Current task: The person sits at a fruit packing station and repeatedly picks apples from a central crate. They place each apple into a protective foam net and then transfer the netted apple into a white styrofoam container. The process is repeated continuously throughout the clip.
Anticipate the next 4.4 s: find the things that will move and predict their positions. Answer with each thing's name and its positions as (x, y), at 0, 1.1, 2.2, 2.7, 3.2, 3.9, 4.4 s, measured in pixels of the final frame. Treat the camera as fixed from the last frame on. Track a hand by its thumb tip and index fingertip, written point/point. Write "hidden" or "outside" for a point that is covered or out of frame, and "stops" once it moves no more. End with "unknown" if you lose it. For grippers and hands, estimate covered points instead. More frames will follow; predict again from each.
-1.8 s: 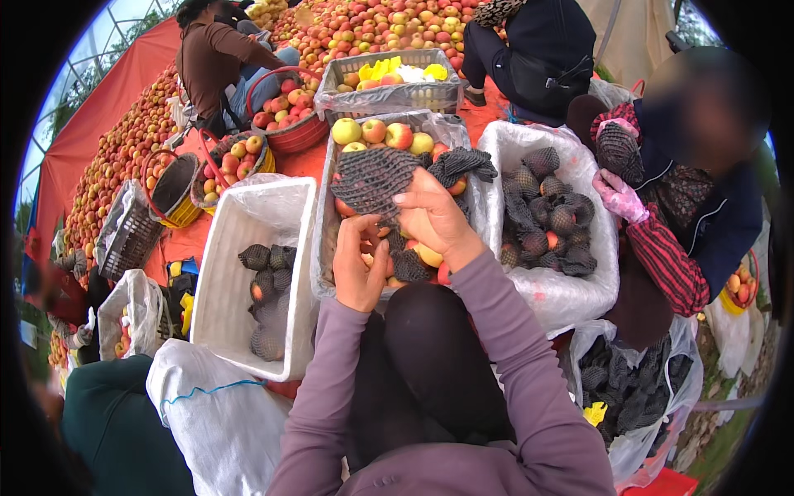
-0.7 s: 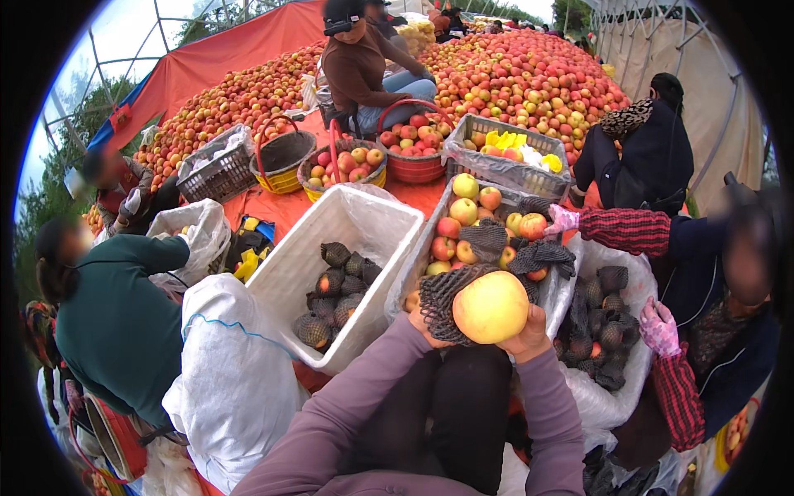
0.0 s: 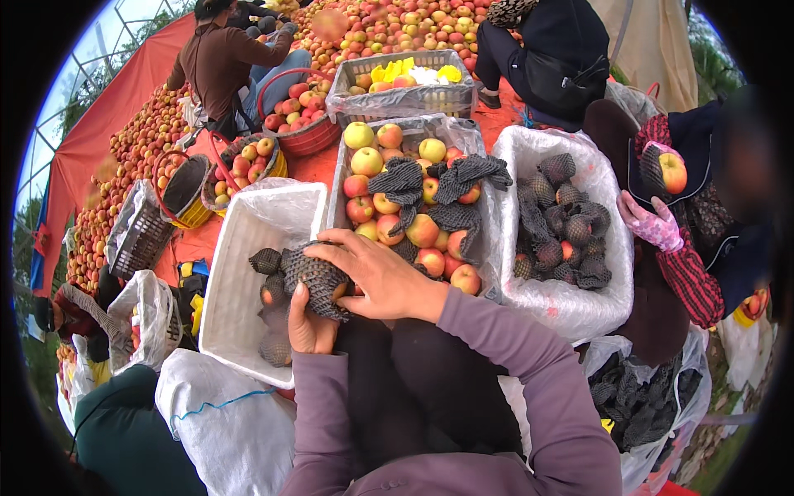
large yellow apple: (323, 280) (287, 337) stops
black foam net: (316, 279) (286, 342) stops
yellow-green apple: (359, 135) (359, 135) (359, 135) (356, 132) (344, 256) (349, 318) (257, 295)
black foam net: hidden (388, 229) (410, 134) (370, 118) (343, 219) (344, 305) (258, 298)
left hand: (298, 285)/(305, 262) (391, 237)/(379, 217) (345, 239)/(336, 230) (349, 235)/(339, 225) (312, 260)/(335, 243) (363, 351)/(339, 370) (270, 292)/(250, 288)
right hand: (348, 288)/(321, 251) (395, 235)/(400, 210) (381, 155)/(404, 138) (358, 144)/(361, 124) (362, 288)/(355, 237) (362, 330)/(351, 266) (379, 211)/(377, 200)

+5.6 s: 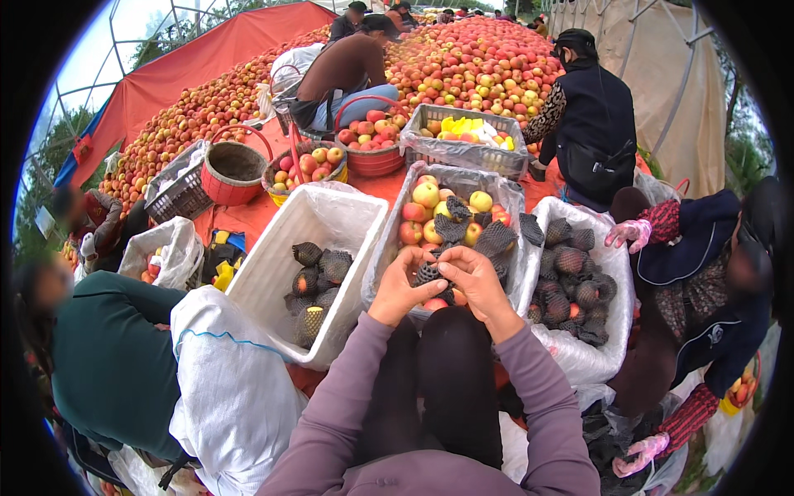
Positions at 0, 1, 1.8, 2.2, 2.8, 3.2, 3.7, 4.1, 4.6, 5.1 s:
red-yellow apple: (426, 195) (426, 195) (412, 233) (424, 294) (407, 271) (307, 293) (316, 282) stops
black foam net: (428, 270) (453, 187) (421, 208) (393, 268) (399, 268) (307, 291) (315, 282) stops
black foam net: hidden hidden hidden hidden (459, 224) (443, 227) (408, 239) (392, 262) (407, 260) (414, 228)
left hand: (439, 279)/(433, 261) (444, 282)/(436, 249) (418, 249)/(391, 233) (370, 268)/(397, 260) (383, 305)/(358, 280) (314, 299)/(292, 291) (418, 245)/(413, 232) (372, 249)/(373, 250) (399, 267)/(394, 256) (413, 277)/(410, 252)
right hand: (441, 267)/(441, 260) (433, 195)/(451, 181) (413, 255)/(417, 221) (442, 312)/(415, 254) (402, 297)/(411, 244) (448, 237)/(447, 226) (414, 254)/(407, 247) (417, 275)/(407, 253) (422, 283)/(414, 272) (427, 227)/(420, 213)

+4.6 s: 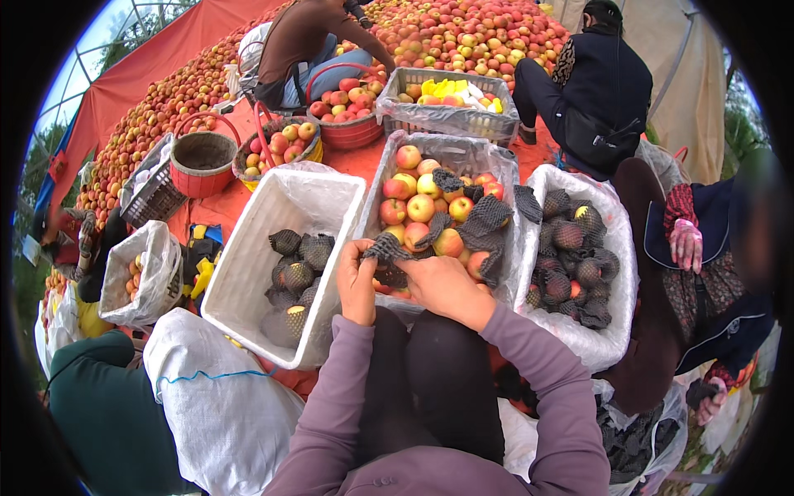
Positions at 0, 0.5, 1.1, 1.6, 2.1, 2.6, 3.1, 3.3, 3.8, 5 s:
red apple with yellow patch: (396, 190) (396, 190) (394, 191) (396, 258) (395, 316) (321, 299) (282, 298) (270, 297) stops
black foam net: (390, 254) (395, 218) (418, 184) (409, 228) (371, 296) (321, 298) (282, 297) (270, 297) stops
red-yellow apple: hidden hidden hidden hidden (447, 242) (447, 242) (447, 242) (447, 242) (447, 242) (413, 273)
black foam net: hidden hidden hidden hidden (430, 232) (430, 232) (433, 227) (380, 239) (375, 257) (420, 242)
left hand: (380, 262)/(374, 250) (398, 274)/(392, 246) (410, 278)/(411, 265) (357, 255)/(375, 246) (350, 313)/(329, 326) (308, 294)/(301, 273) (285, 281)/(259, 264) (392, 252)/(378, 225) (354, 272)/(362, 238) (368, 257)/(376, 245)
right hand: (409, 277)/(399, 265) (411, 216)/(401, 198) (387, 197)/(402, 187) (400, 293)/(400, 232) (406, 337)/(397, 278) (375, 315)/(359, 259) (441, 227)/(441, 227) (386, 252)/(384, 239) (374, 288)/(375, 291) (445, 281)/(416, 237)

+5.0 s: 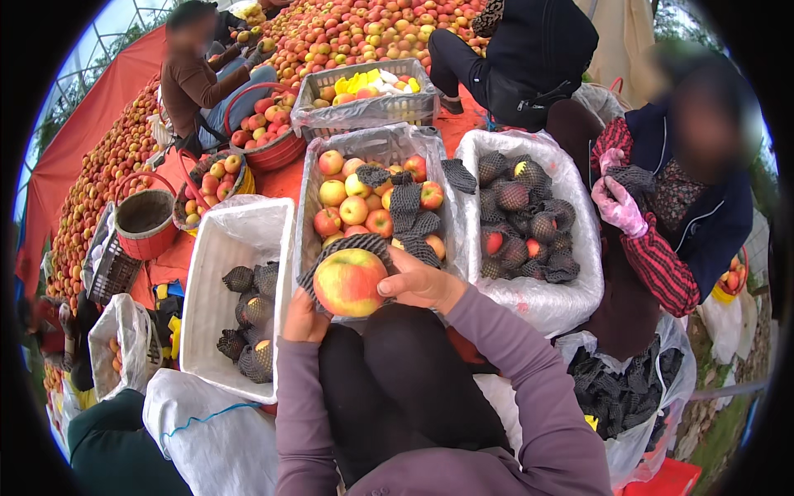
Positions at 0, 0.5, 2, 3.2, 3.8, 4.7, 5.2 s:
red-yellow apple: (351, 283) (326, 278) hidden hidden hidden hidden hidden
black foam net: (347, 250) (319, 274) hidden hidden hidden hidden hidden
pale red streaked apple: hidden hidden hidden (353, 237) (358, 242) (344, 263) (332, 300)
black foam net: hidden hidden (340, 250) (305, 255) (358, 215) (325, 227) (296, 309)
left hand: (308, 277)/(314, 262) (307, 318)/(293, 323) (348, 278)/(330, 240) (305, 264)/(293, 253) (295, 268)/(298, 262) (283, 273)/(312, 264) (302, 328)/(292, 340)
right hand: (379, 286)/(345, 246) (327, 309)/(328, 238) (369, 271)/(358, 261) (338, 276)/(317, 249) (364, 244)/(351, 227) (350, 285)/(337, 221) (336, 328)/(313, 250)

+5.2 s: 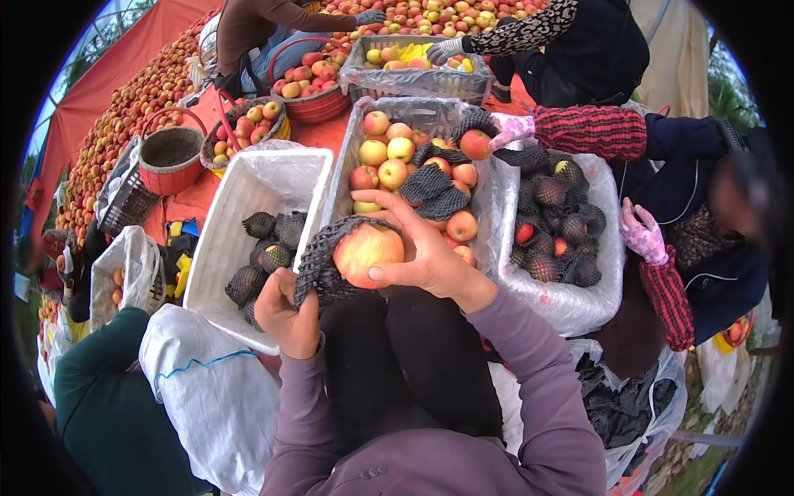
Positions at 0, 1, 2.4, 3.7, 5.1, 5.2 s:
red apple: hidden (458, 172) (457, 175) (392, 345) hidden hidden
black foam net: (426, 186) (396, 195) (440, 170) (385, 299) hidden hidden
left hand: (327, 281)/(315, 292) (394, 214)/(380, 186) (381, 242)/(426, 228) (356, 310)/(398, 278) (378, 216)/(378, 210) (384, 219)/(384, 214)
right hand: (370, 283)/(355, 201) (413, 214)/(426, 198) (428, 198)/(435, 192) (449, 364)/(388, 288) (412, 236)/(418, 230) (415, 241)/(419, 234)

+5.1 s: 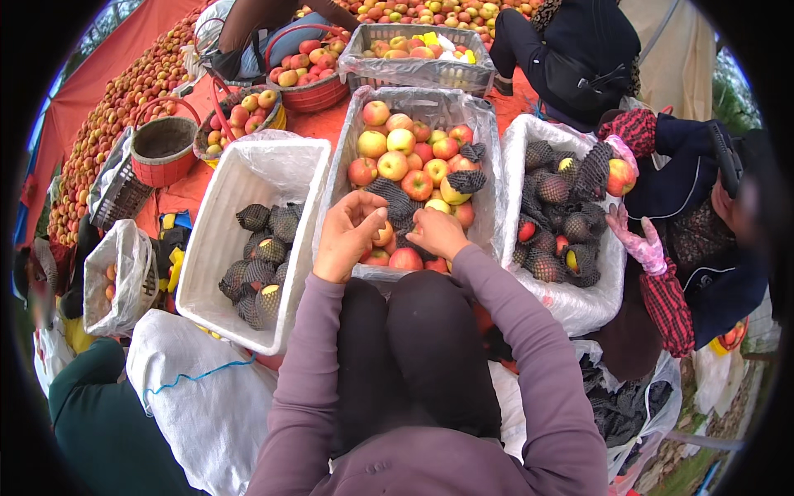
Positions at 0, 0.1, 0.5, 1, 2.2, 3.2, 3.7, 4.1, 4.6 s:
yellow-green blushed apple: (455, 190) (455, 190) (455, 190) (455, 190) (453, 191) (376, 249) (253, 247) hidden hidden
black foam net: (413, 238) (413, 235) (401, 232) (392, 213) (462, 163) (333, 243) (252, 246) hidden hidden
black foam net: (466, 181) (466, 181) (466, 181) (466, 181) (466, 181) (466, 181) (441, 207) (433, 216) (404, 244)
left hand: (382, 212)/(382, 205) (388, 215)/(388, 210) (387, 208)/(388, 189) (369, 221)/(367, 192) (386, 218)/(381, 203) (334, 261)/(320, 268) (254, 247)/(247, 236) (316, 224)/(311, 207) (392, 215)/(389, 206)
right hand: (414, 231)/(420, 225) (417, 236)/(421, 229) (392, 234)/(400, 217) (403, 206)/(404, 195) (454, 198)/(448, 180) (374, 273)/(358, 212) (423, 208)/(423, 195) (446, 211)/(449, 203) (418, 234)/(412, 212)

